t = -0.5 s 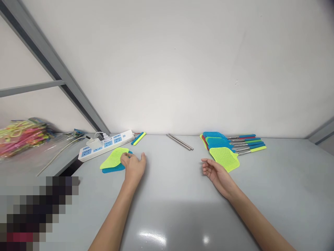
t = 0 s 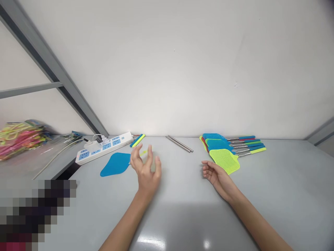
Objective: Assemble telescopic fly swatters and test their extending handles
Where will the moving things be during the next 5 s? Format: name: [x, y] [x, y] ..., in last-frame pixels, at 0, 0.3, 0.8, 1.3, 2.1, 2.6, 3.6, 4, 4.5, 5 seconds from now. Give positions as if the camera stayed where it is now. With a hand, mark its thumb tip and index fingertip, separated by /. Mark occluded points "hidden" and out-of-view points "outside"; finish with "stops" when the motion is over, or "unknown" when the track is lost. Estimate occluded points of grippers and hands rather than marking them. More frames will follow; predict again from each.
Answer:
lime green fly swatter head: [142, 154] [161, 162] [163, 162] [167, 164] [167, 165] [166, 165] [159, 161] [149, 152] [148, 157] [155, 160]
metal telescopic rod: [178, 144] [178, 144] [178, 144] [178, 144] [170, 149] [171, 150] [175, 150] [175, 147] [179, 148] [184, 146]
left hand: [157, 159]/[154, 146] [176, 170]/[176, 155] [166, 165]/[160, 151] [171, 168]/[164, 153] [170, 169]/[165, 153] [174, 175]/[166, 152] [166, 162]/[159, 153] [152, 151]/[147, 148] [151, 152]/[142, 147] [144, 150]/[157, 145]
right hand: [210, 162]/[204, 162] [210, 162]/[204, 162] [206, 161]/[201, 162] [189, 154]/[187, 150] [183, 150]/[181, 150] [185, 149]/[182, 150] [190, 146]/[187, 150] [192, 144]/[196, 154] [194, 145]/[202, 156] [197, 144]/[204, 156]

